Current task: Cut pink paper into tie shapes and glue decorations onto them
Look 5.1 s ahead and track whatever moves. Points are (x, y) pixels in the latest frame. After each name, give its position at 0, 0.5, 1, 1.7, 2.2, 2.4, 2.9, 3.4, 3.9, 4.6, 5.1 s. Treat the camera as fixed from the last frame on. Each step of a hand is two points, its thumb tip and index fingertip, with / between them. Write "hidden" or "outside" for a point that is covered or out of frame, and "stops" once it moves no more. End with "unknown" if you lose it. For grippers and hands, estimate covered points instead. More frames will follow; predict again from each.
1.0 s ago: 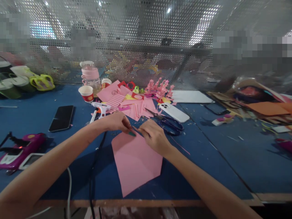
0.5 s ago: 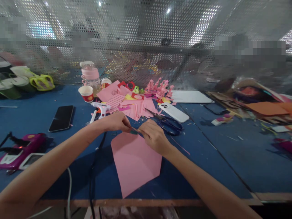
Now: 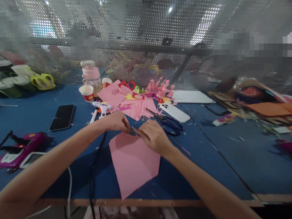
pentagon-shaped pink paper sheet: (134, 160) (132, 153) (132, 157) (133, 160) (131, 161) (130, 162) (131, 161) (132, 163) (134, 154) (133, 155) (132, 157)
right hand: (138, 130)/(138, 135) (133, 138)/(134, 133) (134, 131)/(134, 135) (136, 130)/(133, 135) (136, 132)/(133, 138) (135, 133)/(134, 138) (137, 133)/(137, 139) (135, 133)/(137, 140) (140, 126)/(137, 132) (137, 127)/(139, 136) (135, 129)/(135, 133)

